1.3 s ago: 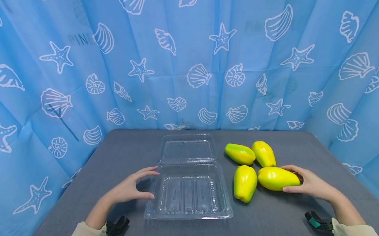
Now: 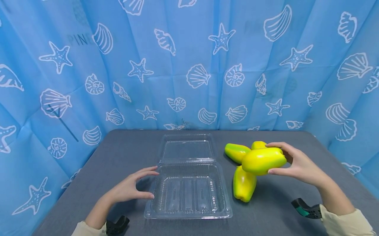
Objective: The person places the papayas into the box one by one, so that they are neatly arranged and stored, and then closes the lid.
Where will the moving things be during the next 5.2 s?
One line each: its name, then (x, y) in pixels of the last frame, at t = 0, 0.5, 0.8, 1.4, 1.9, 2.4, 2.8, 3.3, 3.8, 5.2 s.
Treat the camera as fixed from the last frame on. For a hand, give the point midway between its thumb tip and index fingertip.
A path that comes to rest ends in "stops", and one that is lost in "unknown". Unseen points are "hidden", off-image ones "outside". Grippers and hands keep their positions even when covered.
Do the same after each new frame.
yellow-green papaya: (264, 161) (249, 159) (237, 161) (214, 162) (195, 167) (185, 171) (180, 174) (176, 175) (173, 176) (172, 176)
right hand: (271, 158) (256, 155) (244, 155) (218, 157) (197, 163) (185, 166) (179, 168) (173, 171) (170, 172) (218, 164)

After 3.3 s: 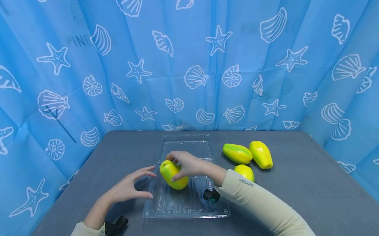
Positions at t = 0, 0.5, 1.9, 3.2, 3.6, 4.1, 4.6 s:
yellow-green papaya: (245, 173) (245, 173) (245, 173) (245, 173) (244, 182) (243, 179) (244, 175)
right hand: (172, 171) (168, 172) (216, 164) (243, 184) (242, 184) (243, 181) (244, 176)

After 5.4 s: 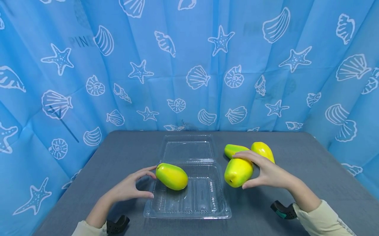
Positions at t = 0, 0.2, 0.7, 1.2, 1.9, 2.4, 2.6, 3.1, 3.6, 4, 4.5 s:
yellow-green papaya: (239, 172) (236, 171) (228, 173) (220, 174) (206, 178) (195, 184) (191, 186) (182, 194) (175, 196) (171, 198) (171, 200)
right hand: (241, 171) (239, 171) (231, 172) (223, 173) (209, 176) (197, 183) (192, 185) (185, 191) (177, 192) (172, 195) (169, 195)

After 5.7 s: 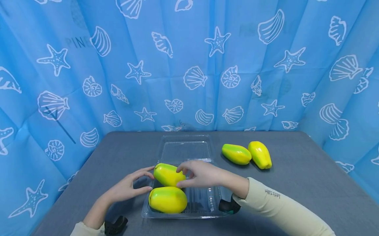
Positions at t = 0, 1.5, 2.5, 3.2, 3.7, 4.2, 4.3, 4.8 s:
yellow-green papaya: (236, 154) (236, 154) (235, 152) (235, 149) (232, 149) (228, 150) (227, 150) (224, 151)
right hand: (181, 179) (239, 148) (239, 152) (240, 149) (237, 148) (232, 149) (231, 150) (229, 152)

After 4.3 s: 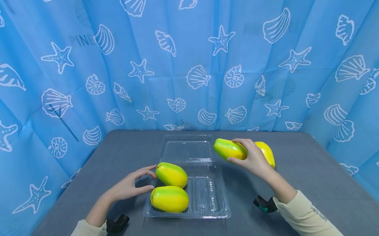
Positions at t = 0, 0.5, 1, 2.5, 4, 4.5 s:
yellow-green papaya: (230, 150) (227, 151) (221, 155) (202, 171) (200, 174) (200, 176)
right hand: (234, 150) (232, 152) (225, 156) (206, 170) (205, 173) (205, 175)

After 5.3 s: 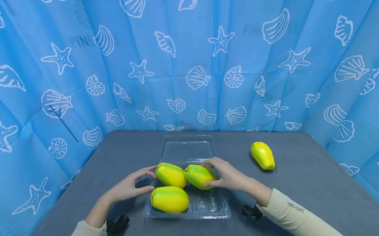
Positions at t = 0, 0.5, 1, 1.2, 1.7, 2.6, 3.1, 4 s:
yellow papaya: (263, 156) (263, 156) (263, 156) (263, 156) (263, 156) (261, 154) (261, 153) (255, 147)
right hand: (207, 175) (221, 163) (242, 152) (253, 148) (267, 148) (268, 154) (270, 152) (262, 145)

